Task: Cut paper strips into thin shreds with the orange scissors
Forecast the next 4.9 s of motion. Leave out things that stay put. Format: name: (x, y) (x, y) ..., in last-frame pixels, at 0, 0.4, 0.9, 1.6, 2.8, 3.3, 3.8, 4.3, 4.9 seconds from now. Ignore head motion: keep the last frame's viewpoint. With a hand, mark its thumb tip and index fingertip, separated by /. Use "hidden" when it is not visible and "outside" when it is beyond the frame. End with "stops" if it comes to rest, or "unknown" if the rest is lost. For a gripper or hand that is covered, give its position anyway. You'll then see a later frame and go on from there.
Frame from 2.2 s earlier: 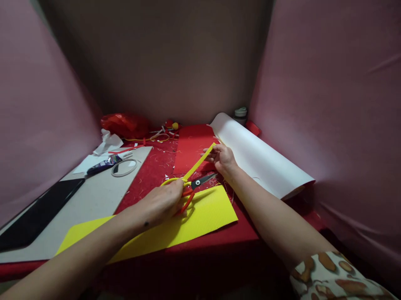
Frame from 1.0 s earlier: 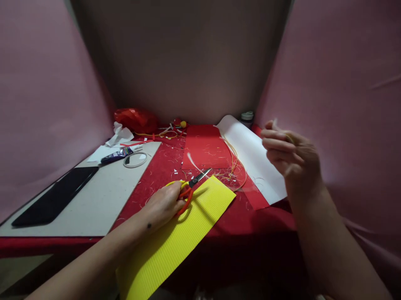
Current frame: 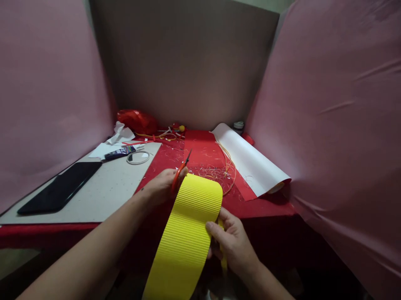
orange-handled scissors: (182, 169) (189, 120) (194, 119) (202, 143) (204, 154) (198, 159) (196, 159) (191, 155) (181, 146)
yellow corrugated paper sheet: (186, 238) (200, 170) (202, 152) (200, 155) stops
narrow yellow paper strip with white back: (224, 261) (221, 230) (229, 207) (237, 189) (203, 169) (213, 155) (216, 153) (220, 146) (220, 143)
left hand: (192, 171)/(192, 185) (197, 135)/(195, 132) (193, 129)/(193, 128) (210, 147)/(207, 151) (214, 160)/(207, 163) (207, 167)/(199, 169) (201, 171)/(199, 168) (193, 165)/(192, 163) (193, 150)/(189, 148)
right hand: (205, 222)/(201, 214) (206, 188)/(202, 186) (211, 170)/(209, 171) (229, 143)/(226, 140) (215, 138)/(214, 141) (221, 144)/(219, 143) (226, 140)/(223, 139) (230, 137)/(228, 136) (234, 138)/(232, 136)

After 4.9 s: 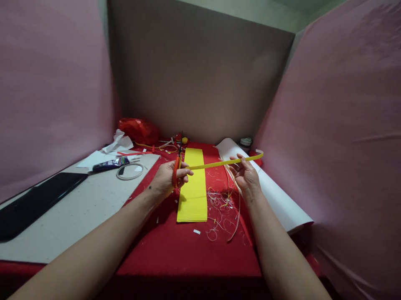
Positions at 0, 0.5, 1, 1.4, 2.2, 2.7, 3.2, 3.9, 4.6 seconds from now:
orange-handled scissors: (179, 164) (181, 169) (194, 177) (193, 179) (193, 179) (194, 179) (194, 180) (195, 181) (192, 167)
narrow yellow paper strip with white back: (224, 163) (220, 168) (225, 166) (228, 164) (222, 165) (222, 165) (222, 165) (222, 165) (217, 170)
left hand: (191, 171)/(187, 167) (195, 172)/(193, 175) (193, 190)/(189, 190) (190, 193)/(184, 191) (190, 189)/(184, 190) (190, 191)/(185, 192) (192, 190)/(185, 193) (192, 194)/(187, 197) (201, 182)/(194, 178)
right hand: (241, 158)/(239, 156) (203, 175)/(201, 171) (207, 172)/(208, 173) (214, 172)/(212, 170) (215, 172)/(212, 168) (213, 173)/(210, 168) (212, 173)/(210, 168) (211, 173)/(209, 168) (209, 172)/(208, 170)

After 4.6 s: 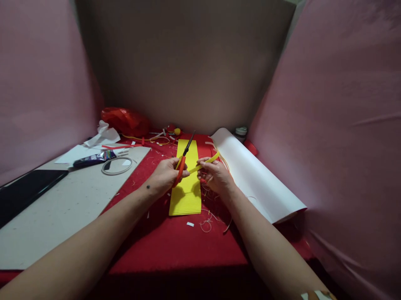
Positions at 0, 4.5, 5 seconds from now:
orange-handled scissors: (183, 159) (174, 149) (186, 160)
narrow yellow paper strip with white back: (210, 161) (237, 166) (227, 156)
left hand: (193, 174)/(186, 170) (178, 164)/(176, 160) (184, 173)/(181, 174)
right hand: (201, 164)/(201, 162) (214, 151)/(207, 157) (204, 167)/(202, 158)

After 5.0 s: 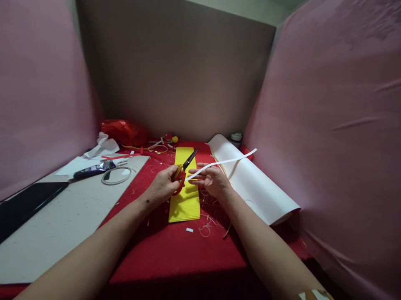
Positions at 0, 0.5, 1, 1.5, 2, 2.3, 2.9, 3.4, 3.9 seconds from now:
orange-handled scissors: (184, 167) (174, 172) (178, 172) (178, 169) (178, 170) (179, 171) (181, 180) stops
narrow yellow paper strip with white back: (222, 162) (212, 162) (212, 163) (208, 165) (207, 160) (203, 159) (208, 160) stops
left hand: (182, 180)/(179, 181) (184, 179)/(177, 186) (183, 181)/(179, 184) (180, 177)/(178, 178) (190, 181)/(183, 175) (189, 181)/(185, 178) (183, 184)/(174, 194) (182, 185)/(174, 193) (179, 188)/(171, 193)
right hand: (201, 173)/(199, 165) (201, 171)/(201, 162) (201, 169)/(203, 165) (204, 167)/(206, 163) (197, 171)/(197, 169) (190, 177)/(191, 177) (197, 171)/(198, 169) stops

